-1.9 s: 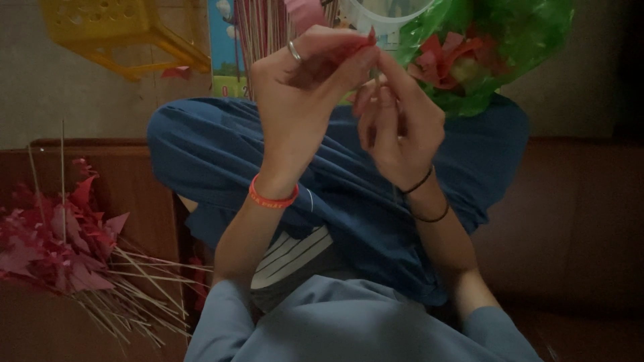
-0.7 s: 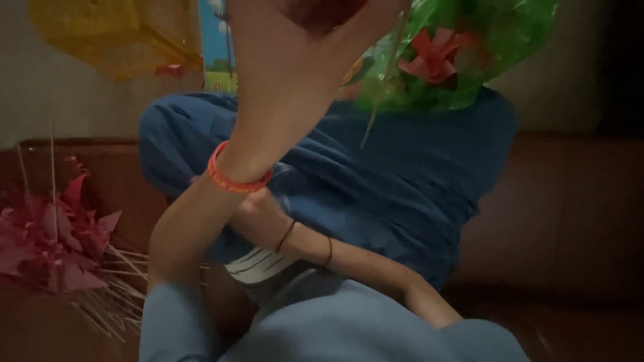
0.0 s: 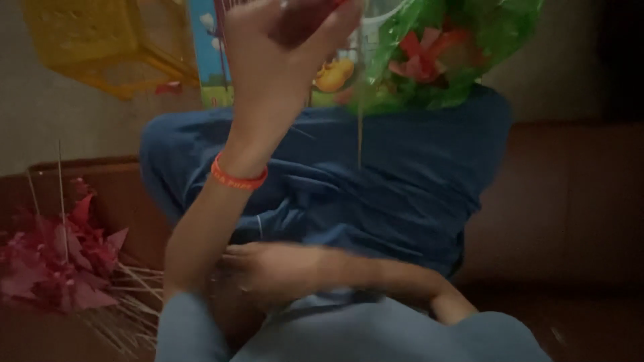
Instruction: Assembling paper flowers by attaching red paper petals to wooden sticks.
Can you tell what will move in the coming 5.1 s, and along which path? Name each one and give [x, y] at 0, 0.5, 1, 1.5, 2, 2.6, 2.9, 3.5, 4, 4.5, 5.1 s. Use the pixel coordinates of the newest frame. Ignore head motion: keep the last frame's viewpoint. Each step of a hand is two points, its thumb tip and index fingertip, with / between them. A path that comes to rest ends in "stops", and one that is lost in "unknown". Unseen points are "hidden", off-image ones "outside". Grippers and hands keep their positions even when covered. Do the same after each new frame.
wooden stick: [360, 35] [337, 34] [332, 36] [333, 39] [335, 44] [344, 53] [350, 61] [357, 68] [368, 69] [367, 64] [374, 65]
fringed red paper strip: [320, 8] [313, 6] [308, 9] [310, 14] [322, 30] [336, 42] [339, 45] [339, 55] [349, 55] [346, 49] [349, 47]
left hand: [344, 15]/[343, 7] [317, 21]/outside [313, 25]/[310, 3] [314, 29]/[311, 8] [322, 45]/[320, 23] [329, 56]/[324, 27] [332, 57]/[328, 43] [334, 68]/[329, 46] [340, 74]/[337, 47] stops
right hand: [251, 288]/[226, 281] [348, 98]/[358, 86] [355, 106]/[350, 84] [351, 103]/[351, 77] [343, 66]/[344, 39] [351, 73]/[347, 50] [359, 67]/[352, 57] [369, 82]/[351, 67] [384, 59]/[356, 65] [378, 60]/[365, 48] [383, 53]/[371, 45]

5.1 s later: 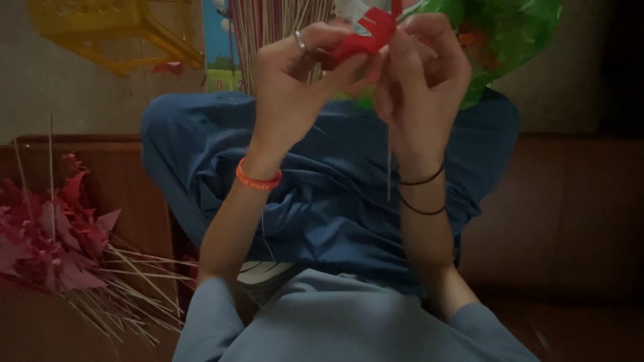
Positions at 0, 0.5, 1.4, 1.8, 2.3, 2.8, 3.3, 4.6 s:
wooden stick: [394, 55] [396, 46] [380, 45] [361, 42] [360, 40] [367, 46] [374, 52] [382, 52]
fringed red paper strip: [370, 35] [372, 41] [367, 40] [340, 28] [338, 26] [347, 37] [357, 37] [361, 39]
left hand: [358, 64]/[358, 36] [365, 72]/[367, 48] [371, 68]/[373, 43] [354, 53]/[357, 34] [349, 48]/[356, 27] [350, 54]/[355, 36] [358, 60]/[361, 40] [368, 63]/[373, 50]
right hand: [405, 43]/[393, 35] [404, 40]/[395, 43] [389, 51]/[380, 37] [352, 114]/[363, 88] [369, 103]/[353, 88] [370, 105]/[357, 92] [379, 107]/[349, 98] [390, 105]/[376, 98]

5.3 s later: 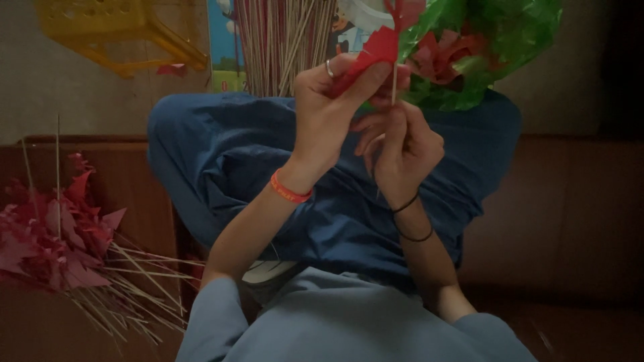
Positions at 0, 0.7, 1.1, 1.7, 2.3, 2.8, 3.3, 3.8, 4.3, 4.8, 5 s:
wooden stick: [395, 55] [370, 52] [378, 53] [384, 54] [375, 56] [383, 57] [388, 58] [389, 58] [398, 55] [393, 55] [389, 55]
fringed red paper strip: [379, 48] [353, 36] [363, 28] [372, 38] [362, 44] [376, 34] [384, 43] [388, 33] [400, 33] [391, 33] [387, 34]
left hand: [378, 74]/[389, 65] [360, 65]/[369, 53] [359, 64]/[376, 53] [365, 70]/[382, 67] [364, 67]/[376, 54] [367, 73]/[375, 59] [373, 76]/[380, 63] [376, 78]/[380, 67] [385, 85]/[382, 57] [383, 82]/[375, 46] [381, 81]/[369, 38]
right hand: [394, 110]/[376, 94] [372, 114]/[380, 92] [381, 110]/[381, 96] [384, 113]/[380, 93] [366, 118]/[378, 94] [384, 113]/[370, 98] [387, 112]/[372, 101] [395, 114]/[366, 113] [390, 110]/[381, 94] [387, 102]/[383, 83] [388, 102]/[407, 68]

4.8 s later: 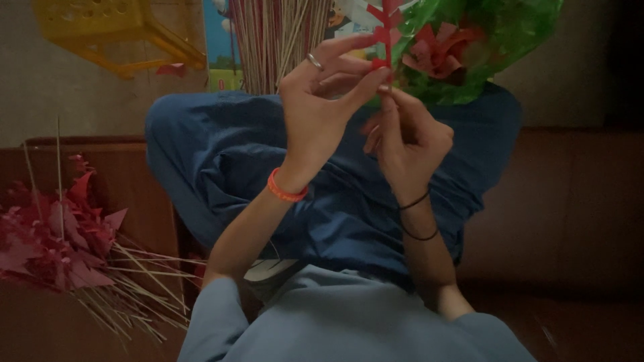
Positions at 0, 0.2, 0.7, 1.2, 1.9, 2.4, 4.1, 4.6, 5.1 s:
wooden stick: [388, 50] [385, 51] [393, 51] [380, 45] [381, 44] [395, 62] [272, 43] outside outside
fringed red paper strip: [386, 28] [382, 29] [393, 33] [377, 23] [379, 32] [399, 52] hidden outside outside
thin glue applicator: hidden hidden hidden hidden hidden hidden hidden [440, 11] outside
left hand: [379, 79]/[370, 42] [377, 77]/[364, 34] [356, 67]/[366, 42] [375, 79]/[377, 64] [376, 82]/[381, 66] [372, 84]/[374, 66] [264, 22]/[267, 7] [305, 0]/outside outside
right hand: [383, 98]/[380, 79] [385, 98]/[403, 64] [400, 99]/[399, 66] [381, 102]/[387, 61] [393, 84]/[402, 62] [395, 81]/[396, 71] [326, 16]/[344, 16] [465, 61]/[451, 42] [476, 84]/[458, 65]

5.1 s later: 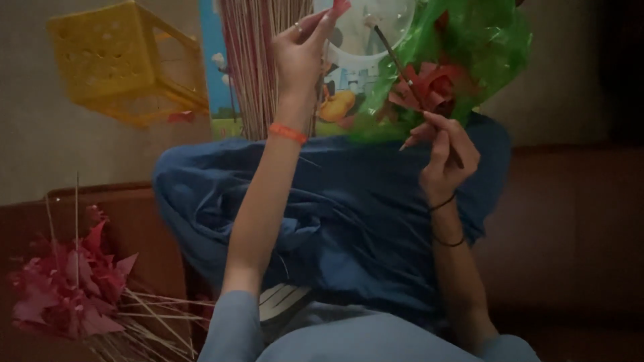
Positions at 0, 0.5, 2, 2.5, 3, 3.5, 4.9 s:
wooden stick: [334, 12] hidden outside [332, 16] [317, 77] [291, 92] [142, 172]
fringed red paper strip: [340, 6] hidden outside outside [302, 28] [263, 38] [100, 129]
thin glue applicator: [395, 62] [391, 53] [365, 28] stops
left hand: [329, 21]/[329, 12] [353, 4]/[349, 7] [333, 16]/outside [329, 71]/[331, 60] [326, 115]/[328, 106] [306, 131]/[317, 123] [164, 212]/[178, 207]
right hand: [445, 128]/[427, 111] [443, 126]/[428, 108] [374, 127]/[376, 115] [336, 150]/[337, 139] [348, 174]/[335, 177] [347, 185]/[334, 196] [309, 206]/[291, 204]

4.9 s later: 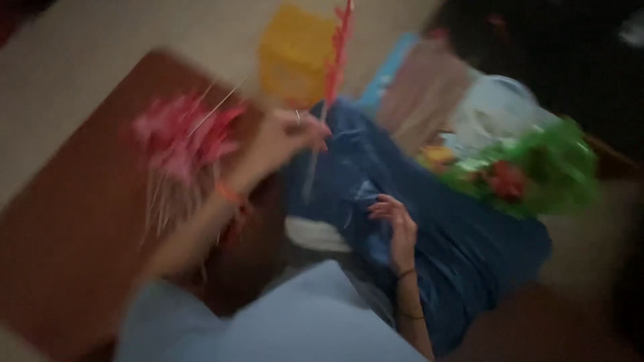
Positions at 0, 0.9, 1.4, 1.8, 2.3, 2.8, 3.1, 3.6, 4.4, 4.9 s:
wooden stick: hidden hidden hidden hidden hidden [458, 71] [464, 69] [476, 77] [581, 138] [579, 146]
red paper petal piece: hidden hidden hidden [555, 163] [554, 156] [553, 159] [555, 159] [560, 166] [567, 166] [569, 161]
left hand: [319, 130]/[325, 135] [180, 114]/[164, 122] [430, 88]/[424, 84] [438, 104]/[442, 93] [439, 98]/[439, 89] [455, 86]/[456, 84] [461, 76]/[470, 67] [466, 91]/[467, 88] [563, 154]/[566, 139] [563, 152]/[565, 146]
right hand: [394, 209]/[375, 199] [405, 204]/[399, 190] [419, 202]/[413, 190] [497, 189]/[497, 182] [519, 160]/[532, 157] [541, 165]/[551, 159] [550, 168]/[561, 163] [577, 175]/[576, 168] [584, 173]/[583, 170] [577, 171]/[576, 167]

